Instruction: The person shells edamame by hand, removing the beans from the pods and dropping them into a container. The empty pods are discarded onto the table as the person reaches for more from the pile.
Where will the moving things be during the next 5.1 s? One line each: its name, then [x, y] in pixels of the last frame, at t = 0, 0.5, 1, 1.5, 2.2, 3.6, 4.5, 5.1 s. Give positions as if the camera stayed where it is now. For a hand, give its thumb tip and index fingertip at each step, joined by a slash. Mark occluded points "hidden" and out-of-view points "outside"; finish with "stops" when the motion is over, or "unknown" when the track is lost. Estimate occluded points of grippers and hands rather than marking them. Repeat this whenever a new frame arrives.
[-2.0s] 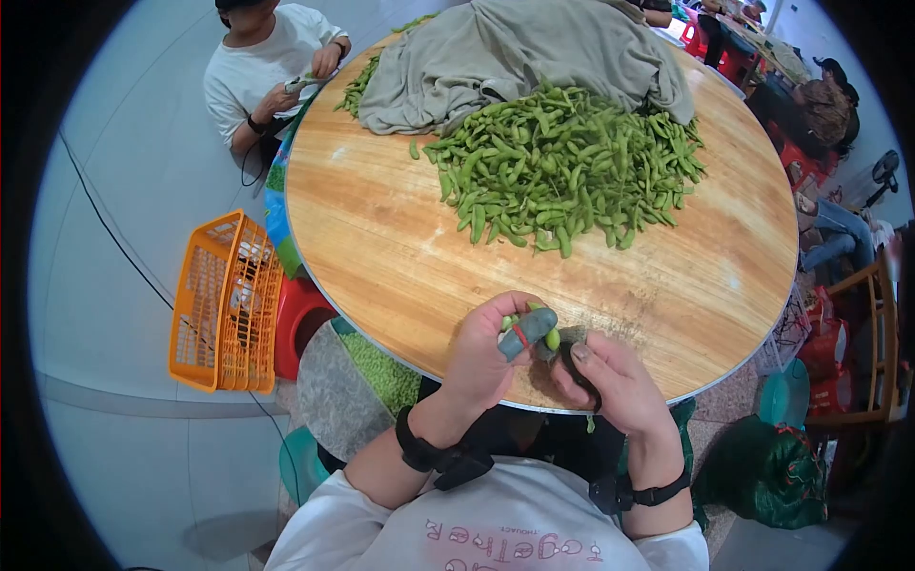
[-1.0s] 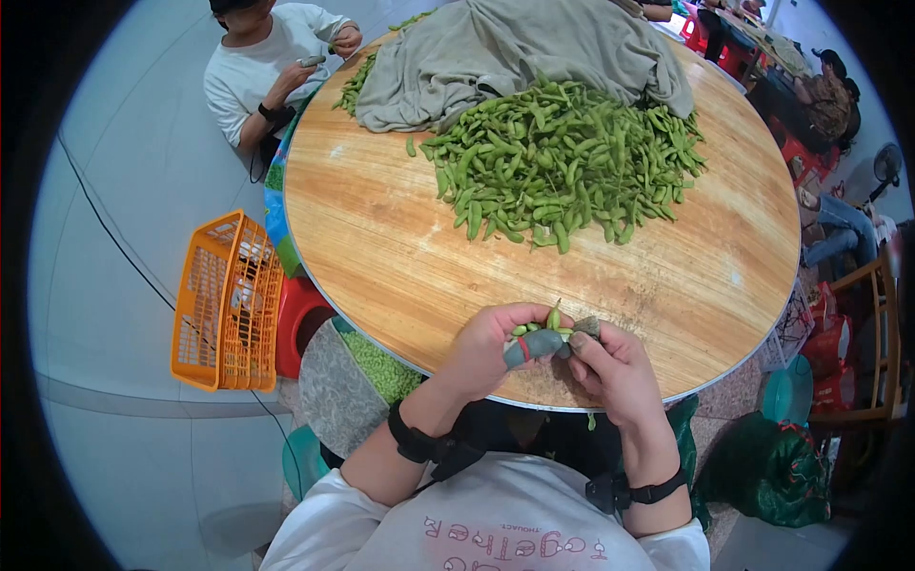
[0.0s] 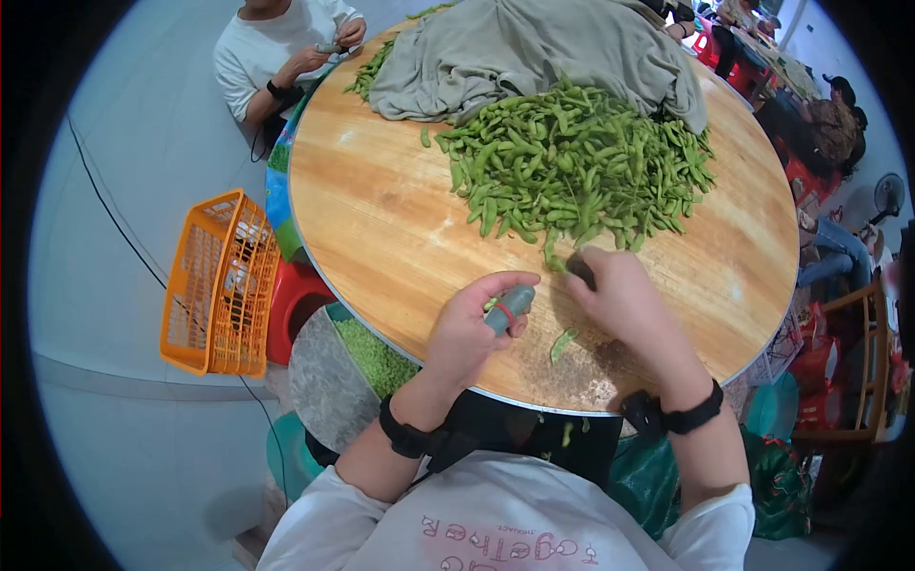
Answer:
small black-handled shelling knife: [580, 268] [589, 370] [588, 388] [598, 346] [553, 266] [596, 392] [643, 246] [614, 337]
handful of shelled edamame beans: [490, 304] [512, 323] [524, 349] [537, 331] hidden hidden hidden [546, 362]
green edamame pod: [555, 261] [561, 334] [569, 364] [563, 325] [549, 348] hidden hidden hidden
green edamame pod: hidden hidden hidden hidden [544, 240] [579, 369] [579, 385] [579, 385]
green edamame pod: hidden hidden hidden hidden hidden hidden [637, 235] [597, 335]
left hand: [519, 304]/[535, 283] [552, 323]/[558, 311] [566, 360]/[574, 348] [572, 344]/[574, 322] [502, 308]/[513, 291] [571, 367]/[568, 365] [558, 337]/[581, 327] [573, 344]/[592, 315]
right hand: [576, 275]/[586, 270] [590, 339]/[576, 372] [582, 359]/[574, 382] [583, 341]/[579, 356] [550, 277]/[565, 270] [592, 364]/[582, 374] [640, 249]/[652, 244] [608, 343]/[601, 351]

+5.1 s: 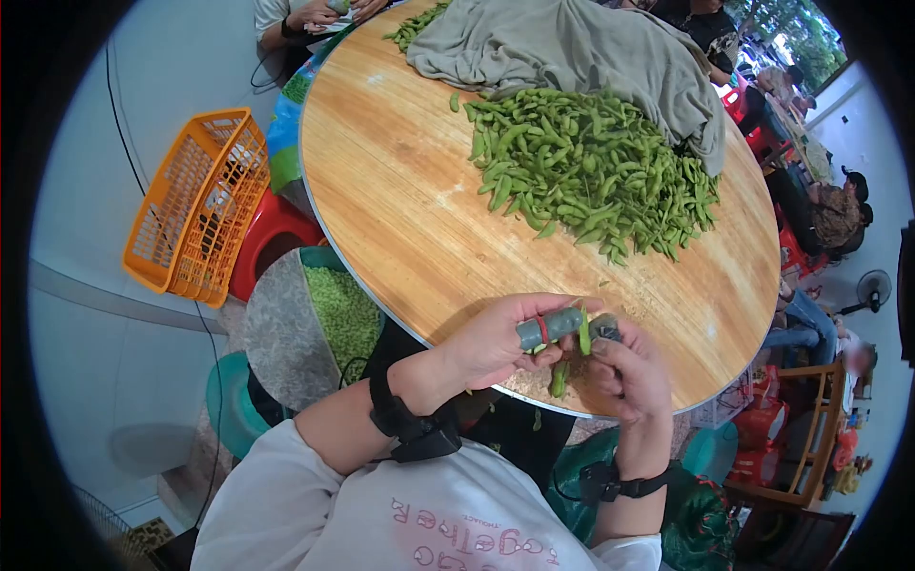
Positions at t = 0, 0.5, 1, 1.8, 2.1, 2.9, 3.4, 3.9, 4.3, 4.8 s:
small black-handled shelling knife: [606, 337] [575, 374] [590, 366] [601, 328] [638, 282] [625, 306] [584, 382] [584, 406] [587, 394] [588, 381]
handful of shelled edamame beans: [536, 347] [524, 315] [538, 332] [536, 323] [506, 283] [518, 304] [527, 318] [541, 341] [546, 334] [543, 327]
green edamame pod: [583, 333] [560, 336] [557, 330] [575, 349] [538, 406] stops
green edamame pod: hidden hidden hidden hidden [591, 345] [596, 295] [564, 347] [572, 383] [587, 370] [584, 362]
green edamame pod: hidden hidden hidden hidden [607, 295] [589, 271] stops
left hand: [569, 334]/[590, 311] [564, 327]/[563, 313] [568, 352]/[569, 342] [560, 351]/[585, 329] [535, 294]/[542, 285] [546, 323]/[566, 301] [558, 333]/[561, 321] [560, 373]/[568, 361] [572, 349]/[569, 350] [564, 359]/[573, 341]
right hand: [600, 341]/[591, 348] [576, 349]/[563, 369] [571, 352]/[561, 357] [595, 327]/[589, 331] [618, 277]/[615, 280] [602, 306]/[607, 311] [588, 350]/[575, 370] [583, 374]/[571, 384] [587, 365]/[577, 379] [583, 353]/[573, 367]

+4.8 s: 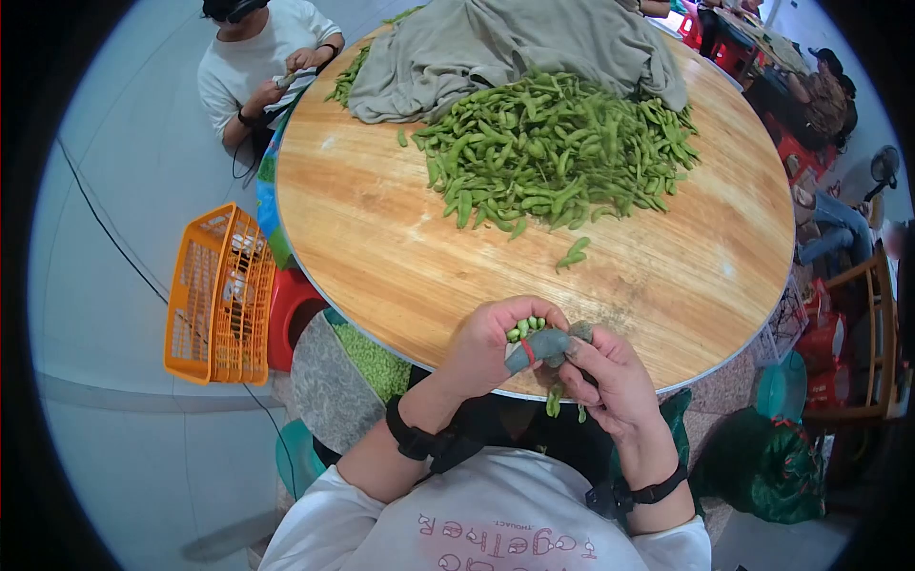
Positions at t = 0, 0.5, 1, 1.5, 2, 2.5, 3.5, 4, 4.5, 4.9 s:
small black-handled shelling knife: [583, 368] [529, 403] [584, 252] [595, 238] [599, 271] [597, 343] [582, 371] [588, 349] stops
handful of shelled edamame beans: [525, 327] [340, 290] hidden hidden hidden hidden hidden hidden hidden hidden
green edamame pod: [560, 353] [470, 413] hidden hidden hidden hidden hidden hidden hidden hidden
green edamame pod: hidden hidden hidden [584, 233] [578, 271] [557, 320] [559, 350] [555, 331] [561, 347] [561, 363]
left hand: [555, 352]/[559, 331] [329, 271]/[346, 252] [306, 325]/[305, 316] [534, 382]/[553, 365] [565, 333]/[571, 298] [550, 324]/[557, 307] [563, 362]/[571, 347] [556, 360]/[559, 333] [553, 329]/[558, 322] [551, 340]/[559, 331]
right hand: [570, 342]/[563, 358] [508, 412]/[520, 418] [569, 254]/[578, 242] [584, 245]/[598, 222] [591, 280]/[602, 268] [590, 312]/[578, 335] [570, 347]/[557, 357] [572, 347]/[571, 359] [572, 350]/[588, 359] [566, 358]/[574, 377]

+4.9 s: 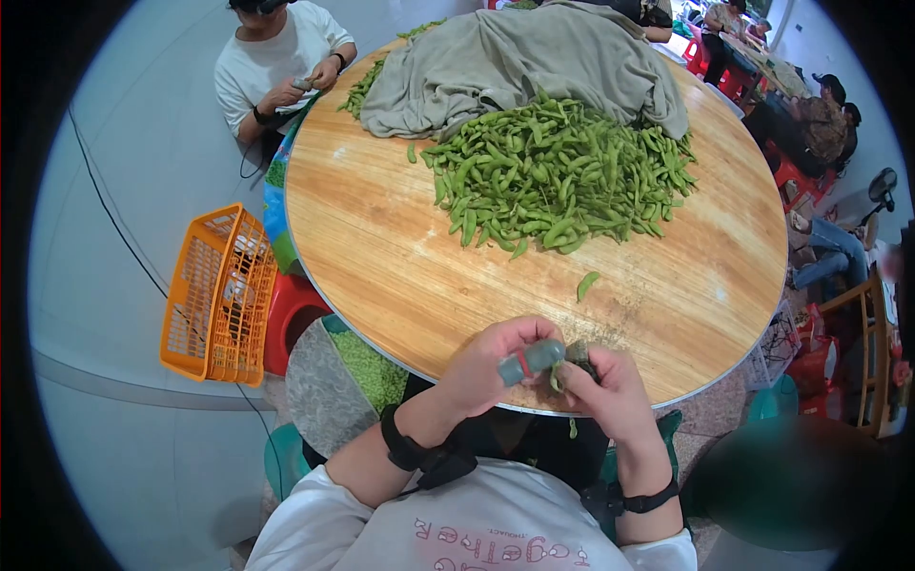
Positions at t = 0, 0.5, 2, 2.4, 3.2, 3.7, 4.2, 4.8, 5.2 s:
small black-handled shelling knife: [586, 370] [601, 295] [573, 354] [575, 369] [597, 302] [569, 340] [552, 378] [598, 341] [568, 377]
green edamame pod: [556, 377] [533, 369] hidden hidden hidden hidden hidden hidden hidden
green edamame pod: [586, 284] [583, 281] [544, 334] [544, 330] [549, 347] [542, 357] [496, 419] hidden hidden
green edamame pod: hidden hidden hidden hidden hidden [600, 287] [600, 287] [571, 337] [548, 350]
left hand: [547, 355]/[555, 346] [515, 345]/[534, 330] [544, 357]/[549, 336] [536, 340]/[549, 324] [543, 356]/[553, 316] [532, 358]/[542, 340] [518, 307]/[520, 293] [558, 346]/[571, 324] [546, 338]/[551, 335]
right hand: [561, 372]/[567, 391] [579, 292]/[586, 295] [562, 350]/[563, 371] [563, 340]/[560, 362] [587, 308]/[594, 307] [563, 334]/[559, 350] [524, 386]/[528, 373] [575, 339]/[571, 352] [568, 355]/[564, 381]

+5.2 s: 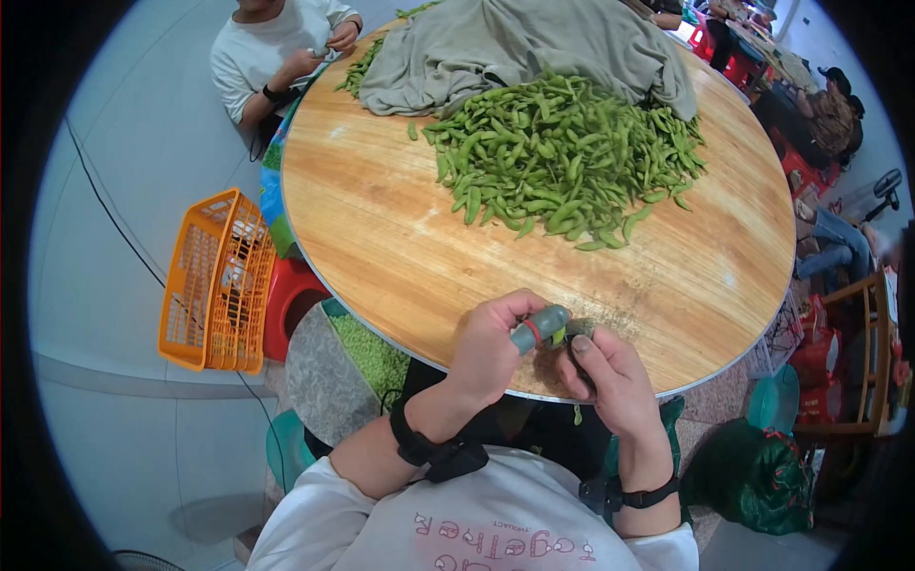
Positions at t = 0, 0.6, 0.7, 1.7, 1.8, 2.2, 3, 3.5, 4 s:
small black-handled shelling knife: [579, 363] [587, 337] [586, 320] [588, 368] [589, 370] [584, 380] [605, 319] [599, 319] [616, 339]
green edamame pod: [558, 334] [569, 313] [562, 310] hidden hidden hidden hidden hidden hidden
green edamame pod: hidden hidden hidden [564, 331] [562, 331] [562, 347] [560, 333] [566, 344] [569, 365]
handful of shelled edamame beans: [537, 319] [533, 314] [528, 304] [524, 316] [524, 316] [531, 321] [546, 330] [531, 325] [496, 300]
left hand: [556, 321]/[561, 318] [562, 328]/[560, 305] [552, 318]/[556, 299] [556, 314]/[562, 305] [554, 315]/[560, 311] [562, 329]/[567, 336] [566, 339]/[581, 289] [561, 349]/[571, 319] [516, 316]/[527, 304]
right hand: [579, 339]/[574, 367] [584, 318]/[575, 332] [579, 312]/[567, 328] [583, 339]/[577, 367] [585, 342]/[578, 372] [578, 354]/[573, 377] [581, 310]/[577, 321] [587, 314]/[582, 326] [595, 344]/[588, 346]

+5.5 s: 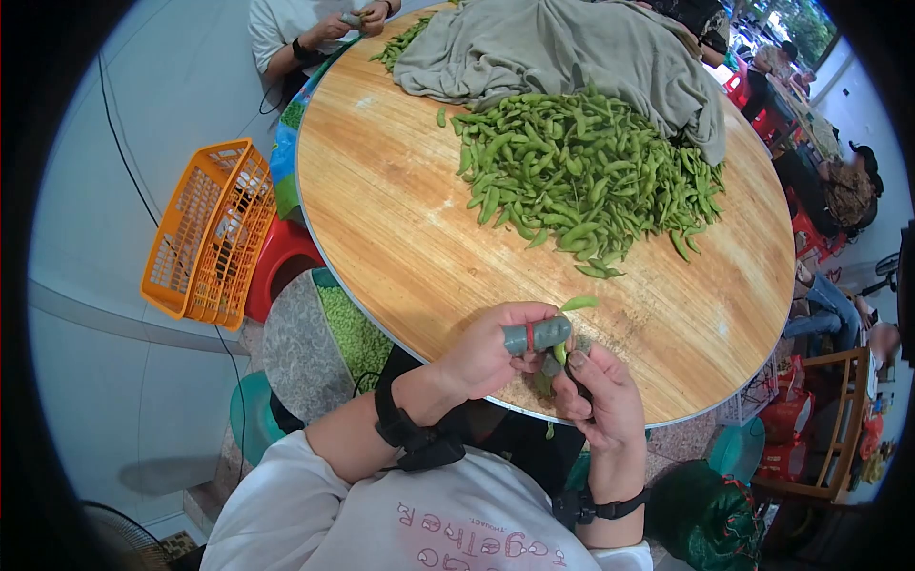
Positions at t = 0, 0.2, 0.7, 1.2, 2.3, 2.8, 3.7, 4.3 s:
small black-handled shelling knife: [578, 381] [590, 362] [593, 376] hidden [616, 357] [576, 386] [583, 402] [589, 408]
green edamame pod: [560, 350] [557, 330] [568, 337] hidden hidden hidden hidden hidden
green edamame pod: [579, 303] [579, 303] [579, 303] [590, 370] [597, 334] [563, 364] [569, 355] [597, 360]
handful of shelled edamame beans: hidden [536, 333] [536, 360] [535, 391] [518, 310] [522, 339] [532, 345] hidden
left hand: [558, 337]/[565, 333] [570, 357]/[569, 335] [547, 337]/[563, 326] [549, 369]/[561, 365] [541, 316]/[554, 301] [550, 350]/[562, 338] [558, 372]/[572, 342] [539, 372]/[589, 360]
right hand: [577, 350]/[565, 362] [568, 354]/[561, 363] [585, 356]/[573, 363] [566, 389]/[550, 389] [596, 342]/[595, 346] [569, 367]/[560, 384] [581, 366]/[567, 379] [595, 352]/[588, 363]

